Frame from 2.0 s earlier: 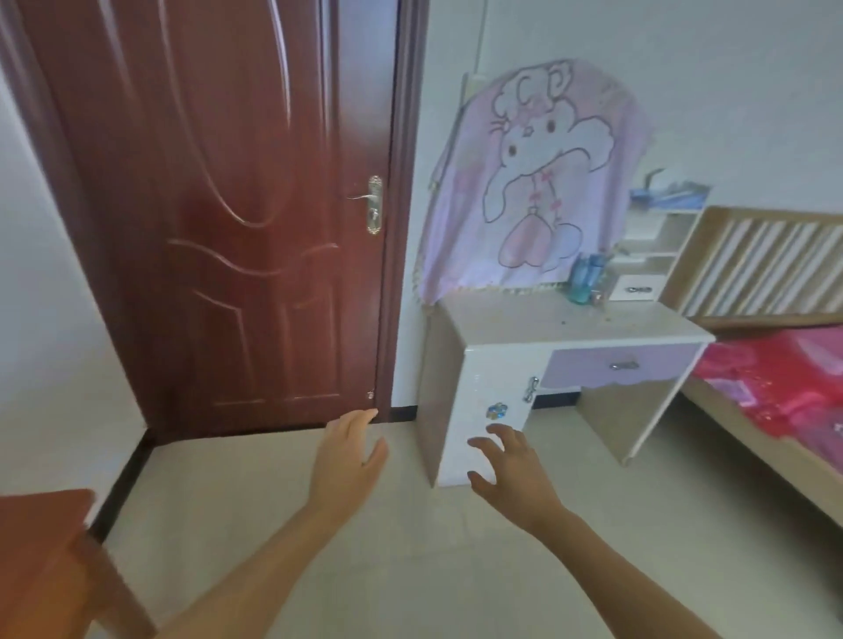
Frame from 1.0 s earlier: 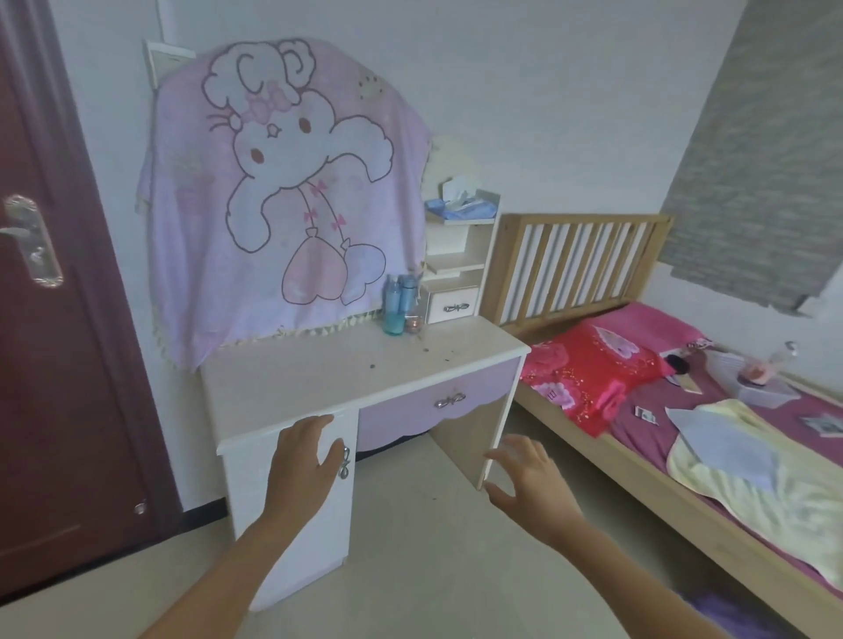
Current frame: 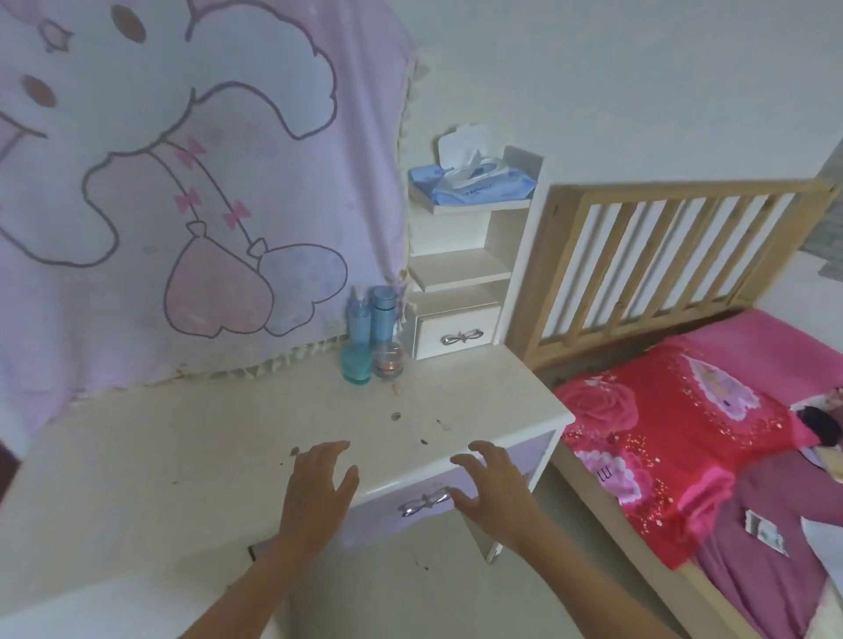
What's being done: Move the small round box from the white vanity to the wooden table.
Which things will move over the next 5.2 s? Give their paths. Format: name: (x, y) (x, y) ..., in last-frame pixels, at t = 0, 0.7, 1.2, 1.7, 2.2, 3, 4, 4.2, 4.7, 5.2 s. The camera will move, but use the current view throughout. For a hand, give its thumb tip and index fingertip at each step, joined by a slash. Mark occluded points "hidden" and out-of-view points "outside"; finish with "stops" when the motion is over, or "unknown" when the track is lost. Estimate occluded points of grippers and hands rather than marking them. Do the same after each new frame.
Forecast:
teal round jar: (357, 364) (357, 364) (362, 362) (312, 384) outside hidden hidden hidden hidden hidden
pink round jar: (387, 360) (387, 360) (382, 359) (352, 363) (218, 484) hidden hidden hidden hidden hidden
left hand: (355, 467)/(349, 445) (367, 383)/(351, 363) (372, 378)/(349, 352) (331, 395)/(294, 375) (192, 627)/outside unknown
right hand: (449, 495)/(449, 471) (392, 383)/(395, 365) (377, 378)/(380, 352) (355, 377)/(341, 361) (231, 503)/(190, 499) unknown

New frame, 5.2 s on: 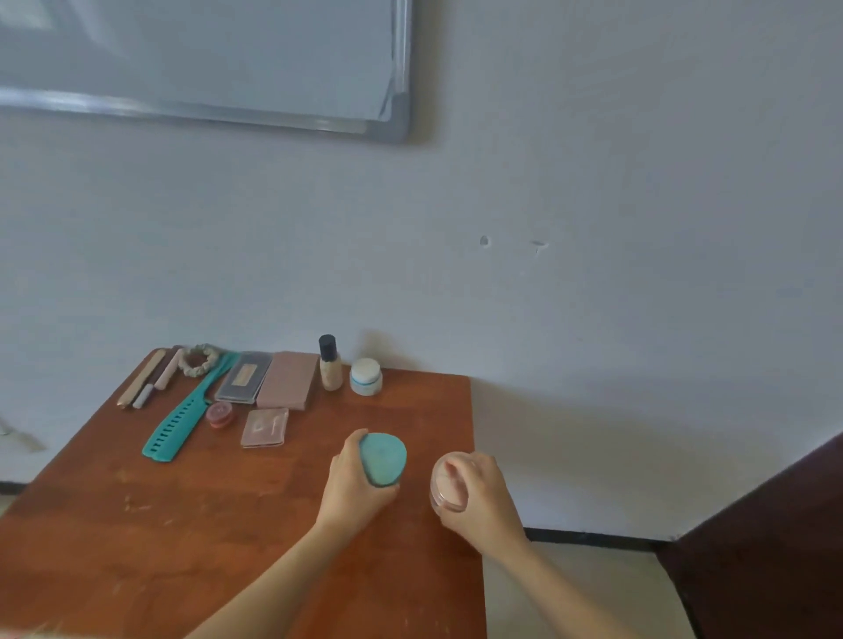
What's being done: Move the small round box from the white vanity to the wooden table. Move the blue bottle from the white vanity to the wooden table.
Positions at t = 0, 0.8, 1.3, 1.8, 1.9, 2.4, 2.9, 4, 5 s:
teal round jar: (382, 458) (415, 376) (407, 372) stops
pink round jar: (448, 484) (443, 388) (443, 379) stops
left hand: (402, 482)/(366, 427) (414, 386)/(401, 350) (404, 386)/(398, 355) (439, 429)/(444, 402) (453, 442)/(462, 421) outside unknown
right hand: (435, 503)/(439, 461) (427, 393)/(433, 369) (440, 388)/(449, 357) (543, 466)/(576, 438) (552, 516)/(592, 495) unknown

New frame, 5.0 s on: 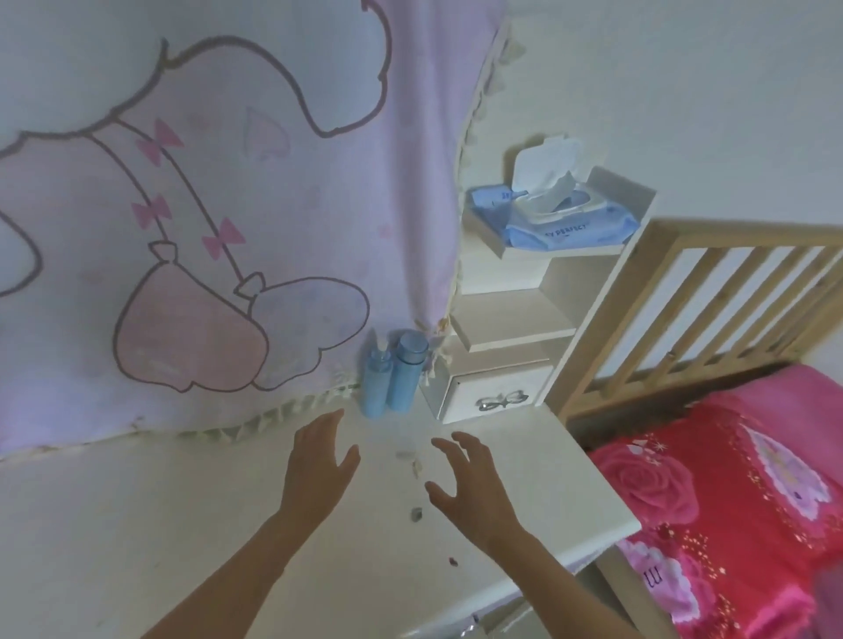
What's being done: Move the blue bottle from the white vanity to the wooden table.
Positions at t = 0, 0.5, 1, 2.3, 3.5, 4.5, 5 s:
blue pump bottle: (377, 381) (384, 370) (349, 376) hidden hidden hidden hidden
left hand: (356, 443)/(336, 412) (395, 386)/(378, 357) (368, 377)/(349, 357) unknown
right hand: (425, 480)/(429, 436) (398, 376)/(404, 336) (393, 371)/(395, 336) unknown

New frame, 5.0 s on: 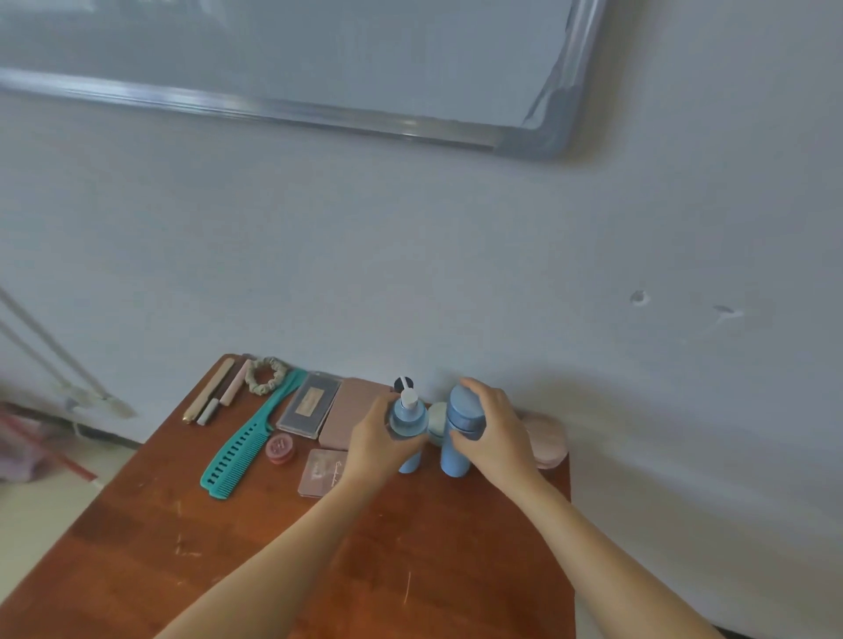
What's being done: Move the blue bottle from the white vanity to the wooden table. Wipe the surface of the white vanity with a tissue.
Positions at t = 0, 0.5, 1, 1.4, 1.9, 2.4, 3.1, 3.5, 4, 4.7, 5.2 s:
blue pump bottle: (408, 424) (416, 425) (426, 433) (426, 433) hidden hidden hidden hidden hidden hidden hidden
left hand: (429, 432)/(409, 407) (418, 453)/(399, 395) (393, 560)/(416, 522) outside unknown
right hand: (452, 429)/(460, 379) (473, 463)/(513, 396) outside unknown

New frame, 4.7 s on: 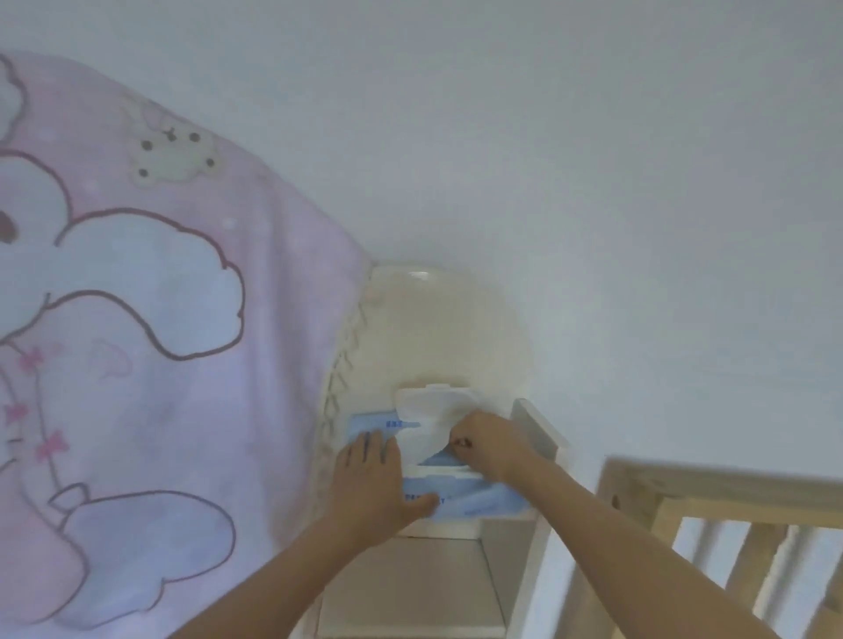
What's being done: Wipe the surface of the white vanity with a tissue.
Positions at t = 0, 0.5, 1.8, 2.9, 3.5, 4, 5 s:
white tissue: hidden hidden (449, 420) outside outside outside outside
left hand: (438, 498)/(399, 420) (455, 500)/(391, 433) (438, 499)/(389, 426) (414, 489)/(392, 440) outside outside outside
right hand: (462, 442)/(472, 460) (445, 446)/(439, 453) (471, 381)/(479, 391) (523, 576)/(549, 575) outside outside outside

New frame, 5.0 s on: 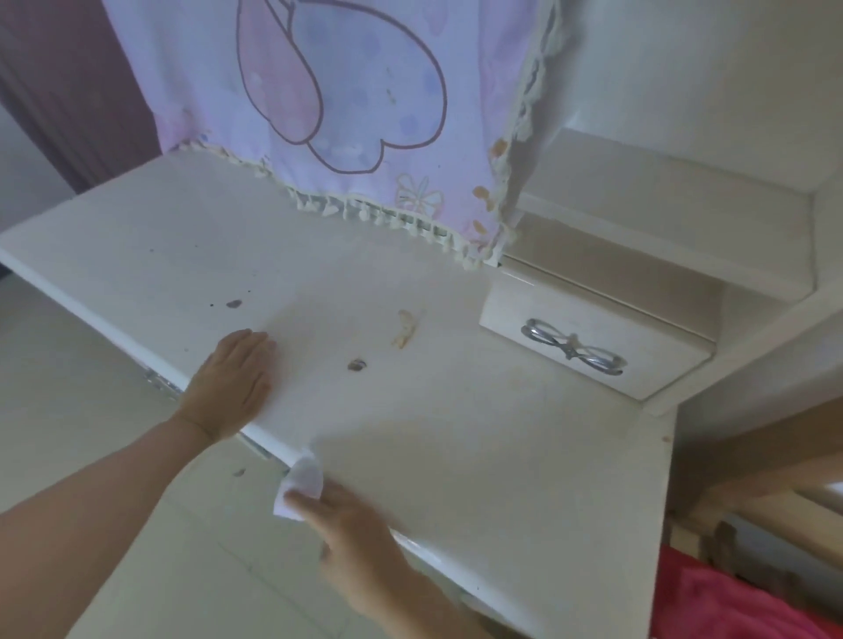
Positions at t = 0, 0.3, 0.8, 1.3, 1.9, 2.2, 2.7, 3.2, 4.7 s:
white tissue: (299, 487) (456, 342) (283, 470) (426, 393) (572, 514) (429, 489) (391, 280) (221, 288) (331, 254)
left hand: (266, 354)/(262, 343) (269, 368)/(272, 347) (262, 375)/(274, 346) (263, 376)/(277, 346) (259, 381)/(274, 349) (260, 379)/(273, 351) (260, 380)/(275, 348) (141, 319)/(137, 315) (35, 289)/(45, 285)
right hand: (337, 529)/(290, 489) (481, 363)/(455, 320) (315, 502)/(281, 470) (459, 433)/(425, 384) (567, 564)/(565, 500) (429, 541)/(436, 483) (403, 298)/(388, 275) (254, 312)/(225, 310) (340, 291)/(331, 266)

